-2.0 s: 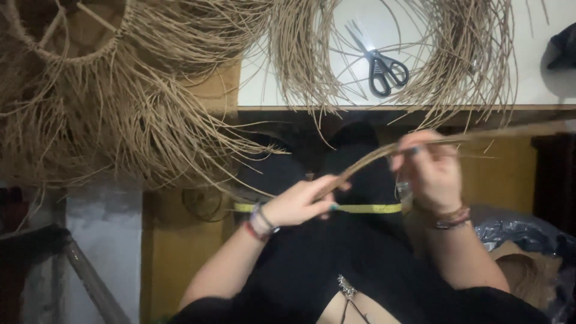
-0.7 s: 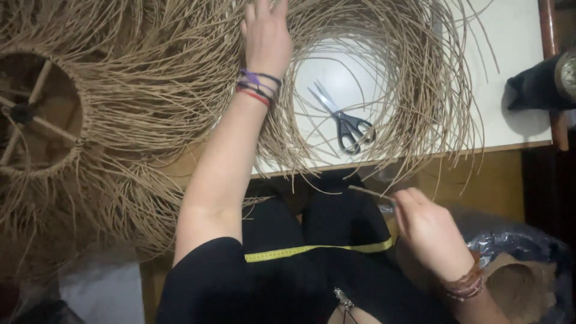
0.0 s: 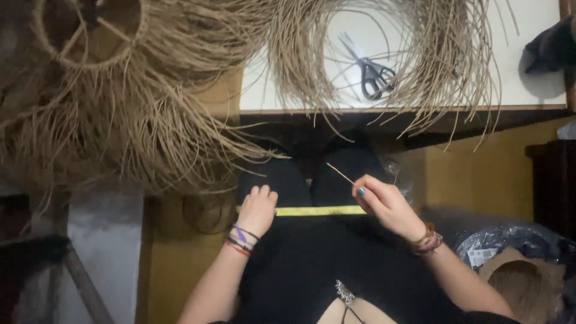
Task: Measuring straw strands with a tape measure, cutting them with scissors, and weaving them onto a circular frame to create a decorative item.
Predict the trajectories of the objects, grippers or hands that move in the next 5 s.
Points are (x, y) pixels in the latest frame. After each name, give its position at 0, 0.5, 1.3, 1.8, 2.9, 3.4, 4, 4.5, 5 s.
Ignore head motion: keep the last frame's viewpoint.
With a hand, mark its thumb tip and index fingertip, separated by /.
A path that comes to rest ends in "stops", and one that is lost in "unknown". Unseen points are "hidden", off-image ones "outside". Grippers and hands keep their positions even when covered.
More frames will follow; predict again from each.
yellow tape measure: (315, 212) (331, 225) (343, 243) (341, 237) (323, 200) (284, 193) (304, 230) (306, 216) (359, 240)
thin bunch of straw strands: (343, 175) (326, 187) (310, 210) (317, 201) (325, 192) (286, 187) (308, 219) (306, 206) (360, 231)
left hand: (274, 214)/(272, 202) (317, 227)/(315, 223) (342, 255)/(347, 241) (333, 235)/(337, 224) (313, 189)/(313, 182) (219, 170)/(216, 166) (305, 221)/(302, 216) (231, 210)/(238, 214) (347, 237)/(354, 220)
right hand: (362, 189)/(353, 198) (348, 202)/(339, 202) (340, 218)/(334, 223) (342, 209)/(336, 217) (339, 210)/(332, 215) (359, 210)/(350, 211) (312, 222)/(312, 225) (390, 211)/(389, 215) (381, 231)/(378, 231)

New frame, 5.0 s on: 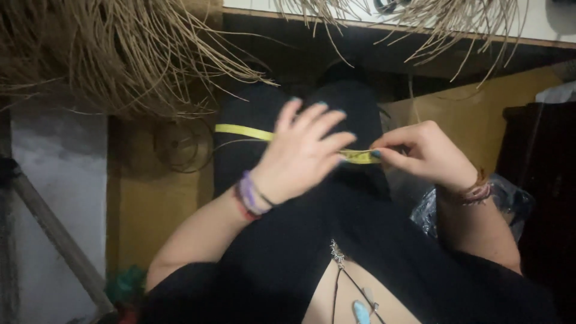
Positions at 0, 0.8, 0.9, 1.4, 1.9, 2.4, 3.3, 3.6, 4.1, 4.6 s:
black-handled scissors: (387, 5) (387, 5) (387, 5) (387, 5) (387, 5) (387, 5) (387, 5) (387, 5) outside outside
yellow tape measure: (355, 157) (371, 146) (367, 150) (363, 152) (365, 150) (367, 153) (361, 121) (296, 77) stops
thin bunch of straw strands: (355, 151) (346, 154) (341, 156) (334, 156) (335, 155) (336, 157) (340, 136) (361, 110) (337, 45) (316, 29)
left hand: (341, 156)/(351, 139) (282, 149)/(282, 154) (271, 151)/(273, 156) (264, 150)/(265, 158) (269, 149)/(269, 157) (275, 153)/(275, 158) (325, 138)/(329, 123) (354, 111)/(355, 115) (316, 56)/(326, 66) (301, 40)/(309, 59)
right hand: (377, 153)/(373, 154) (412, 165)/(407, 162) (413, 163)/(408, 159) (408, 161)/(400, 161) (404, 159)/(399, 159) (400, 157)/(397, 161) (376, 140)/(376, 137) (363, 114)/(365, 111) (399, 0)/outside outside

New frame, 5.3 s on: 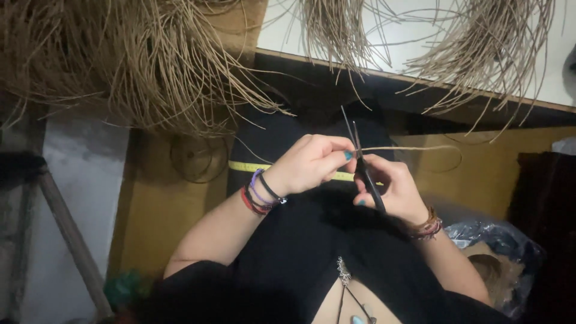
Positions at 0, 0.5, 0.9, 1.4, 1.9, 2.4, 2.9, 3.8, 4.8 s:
black-handled scissors: (363, 167) (365, 169) (410, 41) (403, 33) stops
thin bunch of straw strands: (360, 150) (359, 155) (357, 119) (353, 117) (366, 138) (366, 147) (346, 123) (350, 165) (353, 161)
left hand: (348, 155)/(353, 171) (350, 165)/(349, 183) (336, 138)/(334, 153) (342, 117)/(344, 136) (362, 137)/(366, 129) (369, 148)/(372, 140) (313, 96)/(317, 101) (304, 161)/(307, 169) (301, 160)/(296, 165)
right hand: (350, 206)/(351, 168) (360, 200)/(358, 190) (406, 69)/(422, 47) (362, 129)/(351, 128) (356, 152)/(350, 179) (358, 162)/(362, 189) (387, 151)/(379, 149) (389, 172)/(385, 171) (405, 164)/(405, 171)

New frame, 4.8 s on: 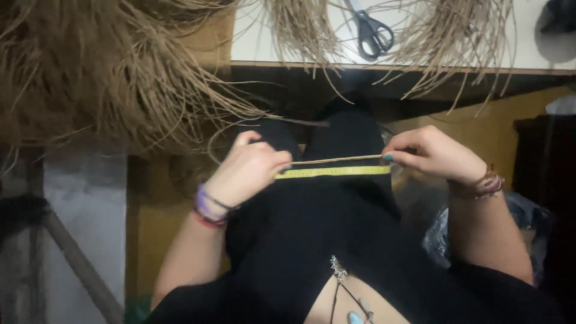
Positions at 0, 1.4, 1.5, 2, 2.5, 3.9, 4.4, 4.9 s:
black-handled scissors: (369, 27) (392, 92) (379, 140) (364, 170) (362, 168) (366, 29) stops
thin bunch of straw strands: (337, 159) (321, 107) (322, 109) (348, 163) (353, 165) (330, 106) (319, 116) (297, 140)
left hand: (287, 166)/(283, 171) (308, 118)/(316, 127) (311, 118)/(317, 130) (340, 170)/(337, 174) (347, 170)/(347, 186) (327, 105)/(343, 99) (292, 91)/(304, 89) (188, 112)/(199, 103)
right hand: (387, 154)/(389, 161) (398, 106)/(388, 83) (391, 171)/(378, 154) (362, 208)/(353, 183) (357, 202)/(352, 184) (335, 127)/(329, 124) (338, 138)/(329, 139) (382, 152)/(377, 151)

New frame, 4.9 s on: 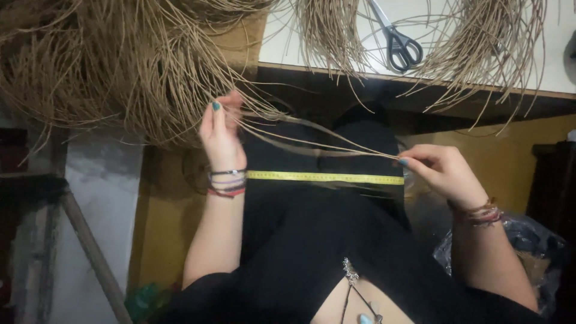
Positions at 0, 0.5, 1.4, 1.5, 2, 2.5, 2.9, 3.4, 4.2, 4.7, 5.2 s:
black-handled scissors: (396, 40) (396, 40) (396, 40) (396, 40) (396, 40) (391, 38) (411, 115) (373, 154) (407, 43) (402, 44) (402, 44)
thin bunch of straw strands: (320, 142) (365, 170) (364, 162) (368, 156) (358, 133) (339, 95) (330, 104) (357, 150) (359, 133) (350, 103) (352, 103)
left hand: (218, 105)/(229, 98) (364, 174)/(354, 175) (358, 168)/(360, 161) (346, 161)/(348, 162) (361, 143)/(357, 134) (328, 104)/(332, 119) (322, 111)/(325, 129) (351, 155)/(350, 172) (353, 142)/(359, 154) (346, 106)/(357, 118) (351, 103)/(368, 99)
right hand: (403, 162)/(398, 160) (372, 173)/(372, 172) (369, 160)/(371, 166) (390, 151)/(390, 157) (361, 134)/(368, 138) (408, 55)/(413, 52) (412, 141)/(400, 113) (375, 191)/(364, 171) (406, 65)/(419, 45) (374, 111)/(362, 119) (351, 128)/(343, 124)

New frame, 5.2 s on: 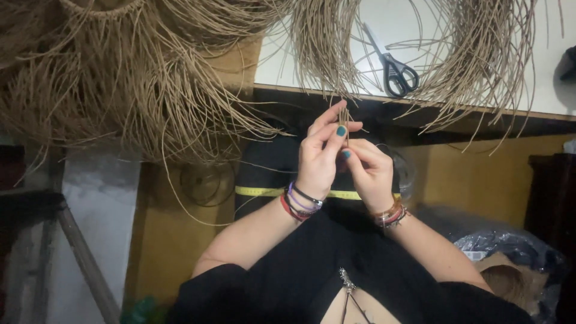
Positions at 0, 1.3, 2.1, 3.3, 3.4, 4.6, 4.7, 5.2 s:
black-handled scissors: (392, 67) (392, 67) (392, 67) (391, 63) (395, 61) (378, 195) (379, 191) (408, 60)
thin bunch of straw strands: (345, 126) (352, 185) (332, 163) (338, 129) (338, 128) (364, 200) (365, 193) (352, 155)
left hand: (343, 127)/(359, 123) (334, 173)/(327, 130) (223, 154)/(232, 152) (325, 139)/(327, 154) (325, 138)/(327, 152) (359, 203)/(361, 218) (362, 197)/(361, 213) (341, 161)/(343, 179)
right hand: (343, 149)/(336, 146) (368, 187)/(366, 185) (434, 183)/(428, 176) (394, 73)/(414, 80) (396, 72)/(416, 77) (376, 228)/(363, 209) (375, 218)/(367, 205) (409, 77)/(418, 63)

